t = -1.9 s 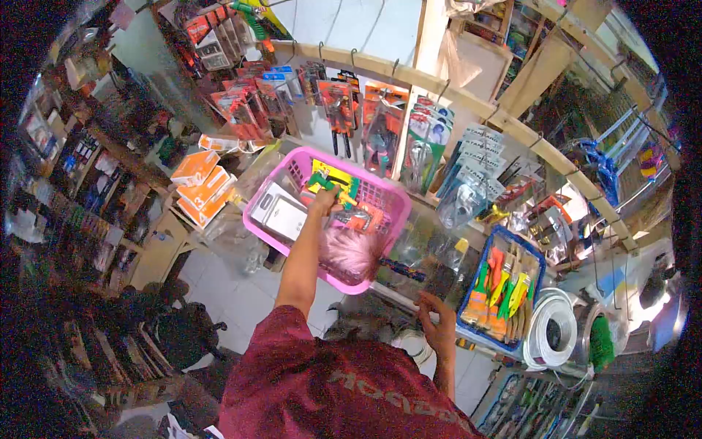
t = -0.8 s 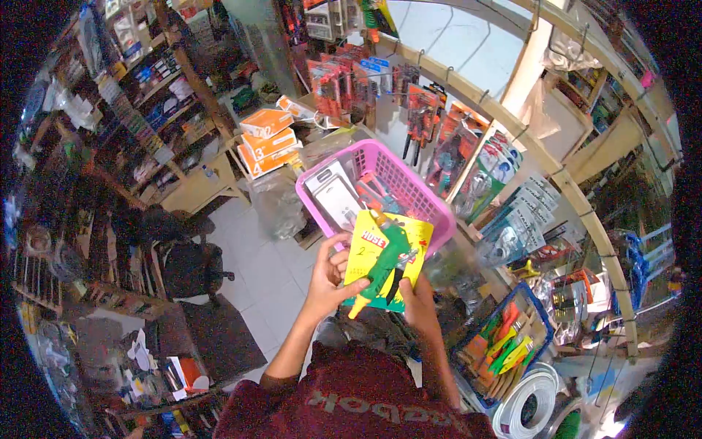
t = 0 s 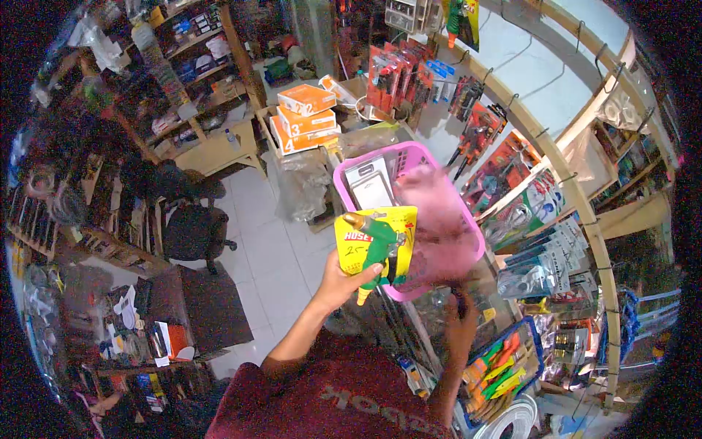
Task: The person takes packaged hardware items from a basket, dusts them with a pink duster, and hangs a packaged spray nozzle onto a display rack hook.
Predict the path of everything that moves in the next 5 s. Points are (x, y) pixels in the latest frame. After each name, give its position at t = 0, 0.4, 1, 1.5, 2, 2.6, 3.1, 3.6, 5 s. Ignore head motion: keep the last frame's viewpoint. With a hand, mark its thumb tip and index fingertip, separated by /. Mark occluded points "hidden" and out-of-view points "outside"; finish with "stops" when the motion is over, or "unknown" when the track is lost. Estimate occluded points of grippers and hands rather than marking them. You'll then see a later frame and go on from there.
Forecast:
green hose spray nozzle on yellow card: (376, 247) (370, 215) (355, 194) (332, 178) (338, 168) (378, 150) (399, 178) (391, 233) (334, 159)
pink feather duster: (441, 230) (494, 221) (407, 219) (388, 205) (387, 224) (446, 231) (438, 252) (419, 295) (369, 263)
left hand: (379, 266)/(373, 246) (369, 237)/(366, 220) (363, 210)/(359, 194) (340, 188)/(335, 180) (343, 183)/(337, 174) (380, 161)/(377, 151) (402, 197)/(400, 188) (392, 246)/(393, 237) (326, 166)/(344, 163)
right hand: (451, 297)/(456, 288) (456, 294)/(455, 296) (447, 275)/(453, 265) (408, 271)/(414, 268) (415, 277)/(415, 275) (439, 294)/(436, 302) (421, 316)/(417, 328) (397, 364)/(398, 351) (351, 327)/(352, 308)

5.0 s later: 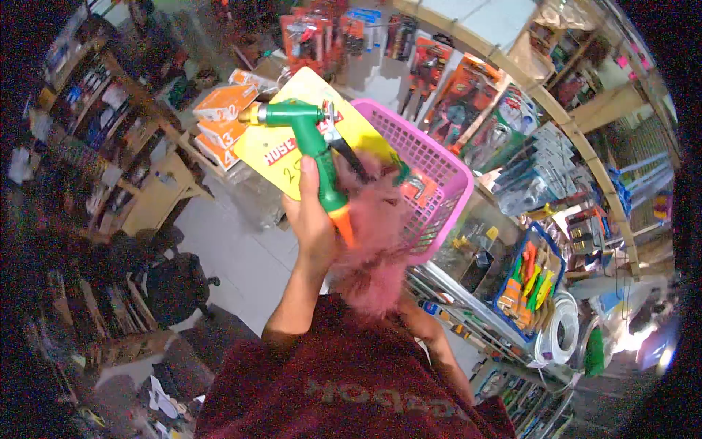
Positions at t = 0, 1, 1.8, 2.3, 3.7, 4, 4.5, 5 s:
green hose spray nozzle on yellow card: (315, 151) (356, 170) (368, 180) (389, 153) (386, 227) (358, 274) (352, 232) (358, 225)
pink feather duster: (373, 241) (382, 273) (439, 254) (389, 223) (429, 200) (409, 236) (436, 174) (423, 192)
left hand: (311, 164)/(326, 151) (318, 199)/(363, 180) (316, 191)/(348, 160) (346, 182)/(383, 160) (379, 194)/(382, 189) (373, 265)/(370, 255) (352, 217)/(352, 202) (352, 211)/(350, 199)
right hand: (391, 314)/(382, 295) (424, 305)/(420, 305) (458, 304)/(461, 300) (443, 284)/(441, 277) (489, 264)/(493, 253) (477, 275)/(475, 268) (466, 252)/(467, 247) (445, 259)/(445, 255)

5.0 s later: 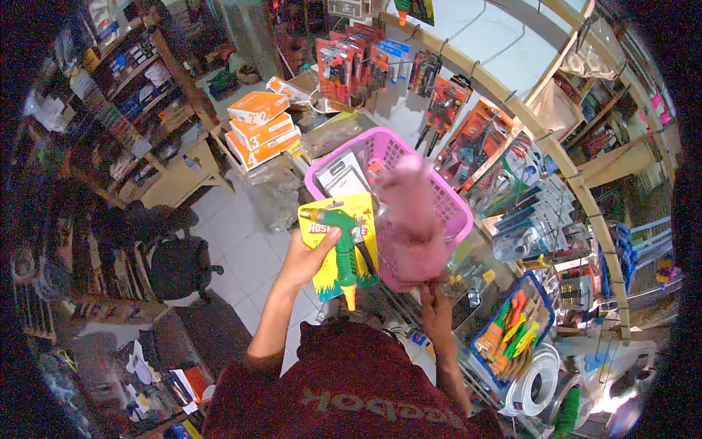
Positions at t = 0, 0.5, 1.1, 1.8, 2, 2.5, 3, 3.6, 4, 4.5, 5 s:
green hose spray nozzle on yellow card: (341, 244) (334, 236) (325, 224) (324, 225) (326, 224) (349, 247) (326, 251) (314, 223) (341, 230) (366, 222) (360, 256)
pink feather duster: (414, 225) (410, 235) (422, 248) (385, 272) (389, 258) (400, 250) (389, 260) (356, 270) (396, 251) (450, 251) (387, 251)
left hand: (337, 231)/(339, 220) (323, 221)/(328, 218) (315, 208)/(318, 205) (322, 207)/(327, 210) (321, 210)/(325, 215) (357, 247)/(356, 240) (329, 256)/(338, 232) (282, 232)/(309, 217) (331, 216)/(311, 201) (365, 212)/(335, 190) (351, 211)/(364, 209)
right hand: (422, 290)/(423, 287) (415, 297)/(417, 296) (411, 313)/(416, 319) (409, 315)/(410, 312) (412, 314)/(414, 315) (412, 310)/(412, 310) (414, 314)/(416, 310) (399, 321)/(403, 318) (408, 313)/(405, 322) (430, 310)/(425, 319) (407, 312)/(405, 319)

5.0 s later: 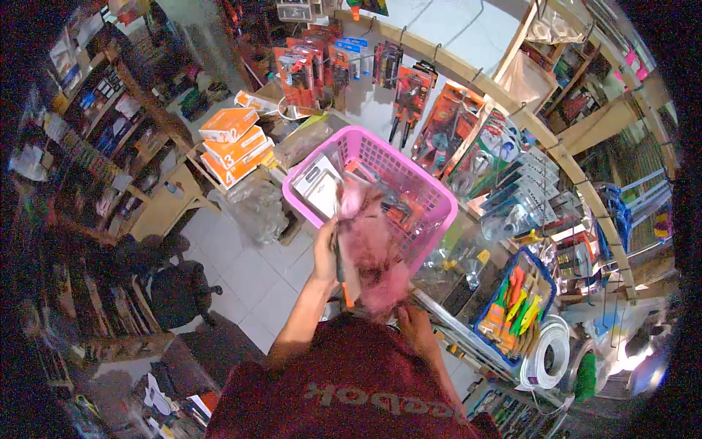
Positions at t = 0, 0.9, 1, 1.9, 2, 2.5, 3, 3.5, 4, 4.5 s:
green hose spray nozzle on yellow card: (343, 261) (315, 277) (314, 268) (334, 257) (336, 259) (346, 279) (345, 271) (348, 252) (363, 269) (374, 264)
pink feather duster: (372, 250) (351, 251) (346, 246) (403, 212) (403, 190) (374, 162) (414, 171) (395, 185) (395, 189) (358, 280)
left hand: (327, 218)/(341, 214) (288, 233)/(319, 222) (281, 235)/(311, 220) (299, 225)/(333, 209) (302, 229)/(334, 213) (334, 245)/(356, 250) (327, 250)/(350, 248) (358, 263)/(344, 228) (336, 255)/(368, 245) (335, 272)/(352, 239)
right hand: (401, 309)/(401, 315) (399, 298)/(401, 289) (396, 295)/(400, 286) (420, 270)/(428, 254) (412, 271)/(423, 255) (370, 276)/(377, 261) (369, 277)/(368, 267) (364, 296)/(367, 279) (392, 286)/(397, 267) (414, 311)/(417, 300)

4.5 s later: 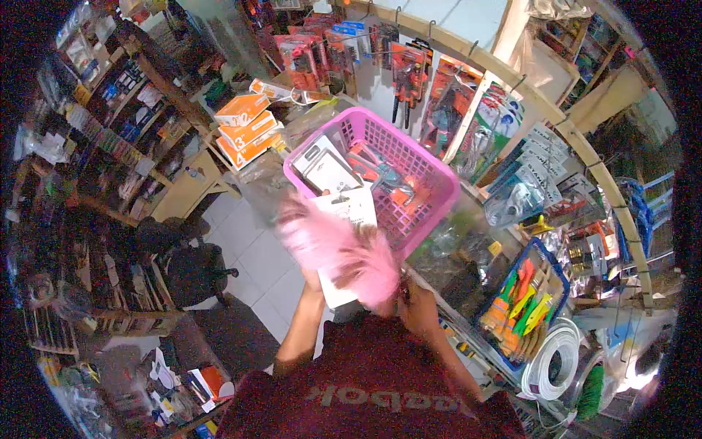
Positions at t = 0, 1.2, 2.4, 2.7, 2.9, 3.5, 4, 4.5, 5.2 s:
green hose spray nozzle on yellow card: (347, 233) hidden (346, 238) (329, 232) (316, 241) (335, 232) (350, 230) (287, 195) (256, 2)
pink feather duster: (343, 255) (384, 256) (376, 286) (355, 293) (340, 311) (352, 294) (366, 269) (360, 237) (470, 224)
left hand: (302, 236)/(327, 207) (316, 278)/(318, 248) (324, 239)/(349, 214) (298, 241)/(322, 217) (300, 247)/(322, 224) (310, 251)/(336, 229) (301, 248)/(328, 226) (266, 199)/(280, 180) outside
right hand: (400, 293)/(404, 282) (424, 287)/(430, 271) (420, 315)/(418, 295) (417, 320)/(416, 305) (411, 325)/(413, 317) (429, 321)/(428, 313) (427, 309)/(426, 301) (412, 297)/(418, 290) (424, 287)/(446, 275)

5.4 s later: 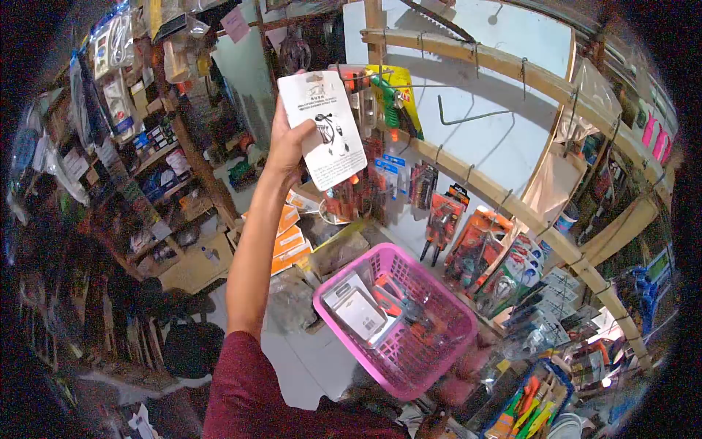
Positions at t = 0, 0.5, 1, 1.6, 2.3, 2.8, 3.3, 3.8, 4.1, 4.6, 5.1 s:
green hose spray nozzle on yellow card: (322, 130) (340, 113) (328, 119) (320, 120) (314, 117) (339, 110) (359, 111) (384, 104) (362, 139) stops
left hand: (316, 124)/(306, 84) (321, 92)/(311, 66) (322, 94)/(332, 70) (330, 68)/(337, 66) (344, 68)/(347, 59) (358, 96)/(357, 72) (386, 112)/(370, 76) (407, 109)/(382, 72) (374, 199)/(365, 170) (346, 320)/(350, 297) (363, 325)/(361, 318)
right hand: (429, 416)/(447, 407) (430, 405)/(439, 393) (462, 407)/(475, 402) (477, 398)/(498, 394) (467, 389)/(485, 383) (438, 370)/(454, 361) (407, 364)/(416, 351) (411, 365)/(421, 353) (402, 365)/(414, 355) (394, 355)/(403, 344) (449, 393)/(465, 388)

